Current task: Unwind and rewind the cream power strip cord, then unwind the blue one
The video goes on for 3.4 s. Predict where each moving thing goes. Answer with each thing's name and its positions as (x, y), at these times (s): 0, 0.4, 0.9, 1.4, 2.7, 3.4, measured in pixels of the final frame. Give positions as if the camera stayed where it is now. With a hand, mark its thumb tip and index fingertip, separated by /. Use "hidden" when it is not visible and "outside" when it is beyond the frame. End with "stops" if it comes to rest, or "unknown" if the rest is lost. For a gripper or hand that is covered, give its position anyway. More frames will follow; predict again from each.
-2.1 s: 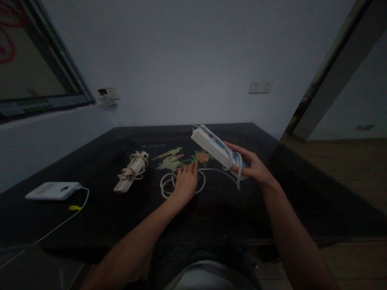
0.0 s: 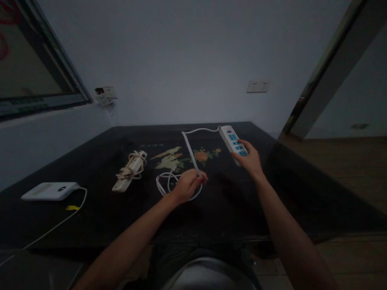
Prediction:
white power strip with blue sockets and cord: (233, 144) (239, 142) (220, 144) (197, 154) (180, 145) (195, 155)
left hand: (201, 177)/(206, 181) (175, 153)/(176, 150) (191, 164)/(193, 156) (202, 168)/(205, 158) (178, 148)/(187, 149) (193, 160)/(194, 155)
right hand: (233, 152)/(237, 141) (237, 149)/(243, 139) (221, 154)/(225, 142) (199, 171)/(204, 150) (225, 160)/(218, 162) (230, 155)/(222, 150)

